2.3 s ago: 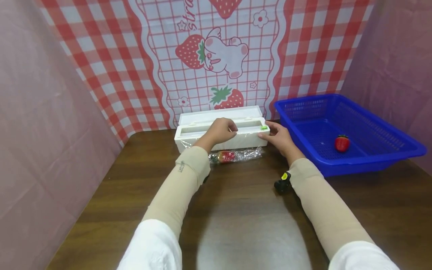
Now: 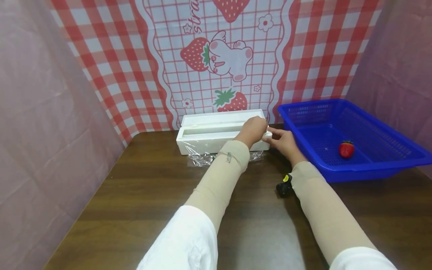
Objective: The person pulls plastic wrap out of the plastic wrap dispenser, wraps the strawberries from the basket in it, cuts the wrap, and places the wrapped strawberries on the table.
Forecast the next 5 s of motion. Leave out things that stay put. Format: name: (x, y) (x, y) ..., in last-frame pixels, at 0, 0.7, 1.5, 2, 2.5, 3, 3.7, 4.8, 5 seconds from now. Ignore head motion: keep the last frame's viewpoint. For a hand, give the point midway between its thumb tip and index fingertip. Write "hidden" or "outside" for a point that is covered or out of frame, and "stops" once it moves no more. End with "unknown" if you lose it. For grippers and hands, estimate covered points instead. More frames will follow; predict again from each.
left hand: (266, 130) (257, 131) (254, 132) (253, 132) (253, 133) (251, 133) (247, 133) (240, 134) (238, 135)

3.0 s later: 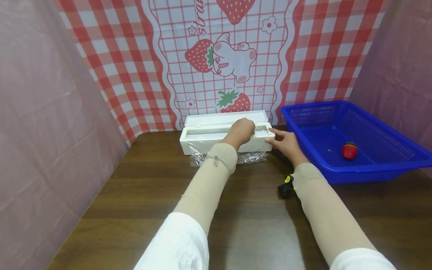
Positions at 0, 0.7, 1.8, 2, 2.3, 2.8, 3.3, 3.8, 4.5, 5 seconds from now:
green slide cutter: hidden hidden (241, 136) hidden hidden hidden hidden hidden (228, 137) hidden
left hand: (254, 134) (250, 134) (243, 135) (241, 135) (238, 136) (236, 137) (234, 137) (233, 136) (230, 137) (228, 137)

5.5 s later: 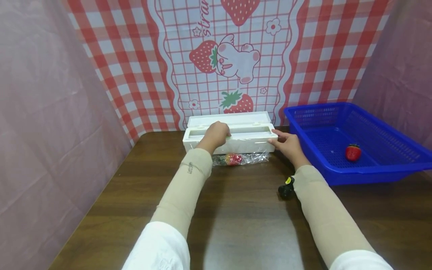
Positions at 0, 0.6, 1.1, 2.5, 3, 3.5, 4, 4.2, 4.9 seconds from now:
green slide cutter: hidden hidden (219, 137) (210, 138) hidden hidden hidden hidden hidden
left hand: (230, 138) (224, 138) (221, 138) (213, 138) (211, 138) (209, 138) stops

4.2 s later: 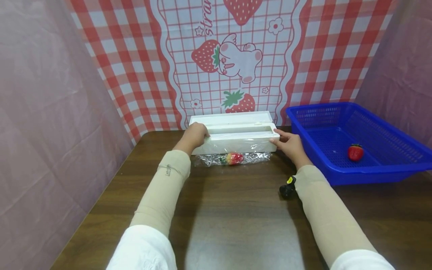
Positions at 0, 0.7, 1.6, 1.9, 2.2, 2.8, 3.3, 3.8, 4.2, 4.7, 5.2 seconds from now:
left hand: (210, 137) (209, 137) (203, 138) (201, 138) (200, 138) (195, 138) (192, 138) (193, 138) (205, 140) (201, 144) (202, 147)

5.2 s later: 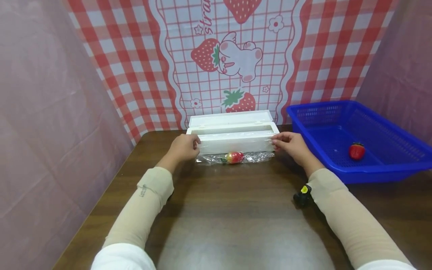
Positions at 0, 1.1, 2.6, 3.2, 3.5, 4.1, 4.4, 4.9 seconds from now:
clear plastic wrap sheet: (236, 154) (238, 155) (239, 159) (237, 158) (238, 157) (229, 156) (227, 156) (228, 165)
left hand: (202, 147) (208, 161) (208, 165) (209, 164) (213, 156) (224, 156) (222, 156) (223, 160)
right hand: (275, 141) (280, 147) (276, 156) (273, 159) (269, 149) (240, 155) (239, 158) (239, 164)

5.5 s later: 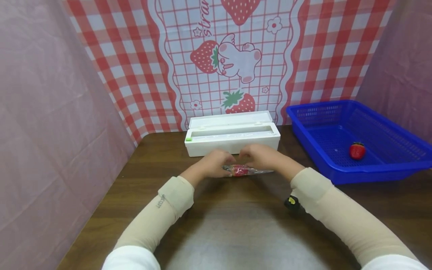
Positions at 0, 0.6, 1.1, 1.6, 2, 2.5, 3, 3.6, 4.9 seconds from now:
red and yellow strawberry: (239, 171) (241, 170) (240, 165) (241, 150) (244, 141) (244, 139) (243, 143) (248, 141) (241, 144)
clear plastic wrap sheet: (244, 171) (246, 169) (246, 164) (243, 150) (246, 140) (247, 138) (245, 143) (241, 141) (241, 145)
left hand: (237, 168) (244, 171) (243, 167) (247, 151) (249, 143) (250, 139) (249, 144) (231, 138) (240, 138)
right hand: (247, 163) (259, 165) (256, 160) (256, 143) (254, 142) (250, 143) (251, 141) (258, 138) (251, 143)

